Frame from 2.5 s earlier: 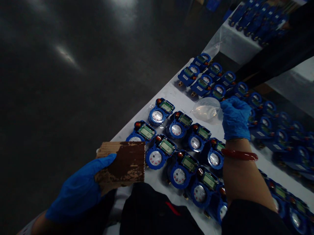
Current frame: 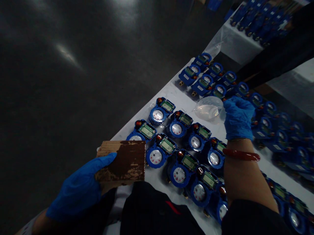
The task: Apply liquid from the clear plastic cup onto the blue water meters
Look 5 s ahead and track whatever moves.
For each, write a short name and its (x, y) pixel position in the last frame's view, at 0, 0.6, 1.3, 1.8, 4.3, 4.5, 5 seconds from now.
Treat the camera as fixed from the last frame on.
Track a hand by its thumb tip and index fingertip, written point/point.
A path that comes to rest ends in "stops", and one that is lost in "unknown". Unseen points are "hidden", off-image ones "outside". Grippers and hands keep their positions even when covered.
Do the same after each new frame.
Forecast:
clear plastic cup: (210, 110) (212, 109) (215, 112) (215, 113) (216, 114) stops
right hand: (224, 104)/(226, 106) (228, 104)/(229, 106) (233, 108)/(233, 111) (230, 109)/(233, 113) (231, 110)/(234, 112) (231, 110)/(233, 112) (234, 111)/(235, 112)

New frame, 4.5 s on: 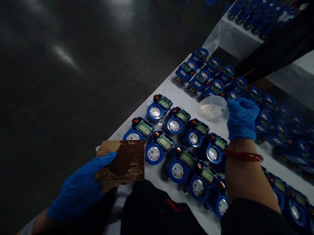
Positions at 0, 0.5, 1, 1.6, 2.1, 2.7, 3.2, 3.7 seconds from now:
clear plastic cup: (213, 109) (215, 110) (216, 111) (217, 112) (218, 113) stops
right hand: (228, 103)/(230, 105) (230, 105)/(232, 106) (231, 106)/(234, 107) (233, 107)/(236, 108) (233, 109)/(237, 110) (232, 110)/(238, 112) stops

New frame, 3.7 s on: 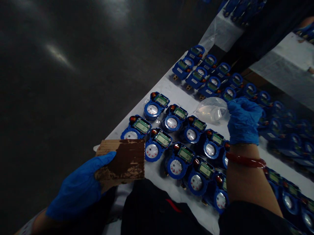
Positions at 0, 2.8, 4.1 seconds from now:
clear plastic cup: (213, 110) (203, 103) (201, 100)
stained brown cardboard piece: (121, 161) (116, 160) (115, 158)
left hand: (116, 178)/(112, 158) (110, 174)/(108, 155) (110, 171)/(108, 153)
right hand: (227, 105)/(233, 108) (217, 97)/(222, 100) (214, 94)/(218, 94)

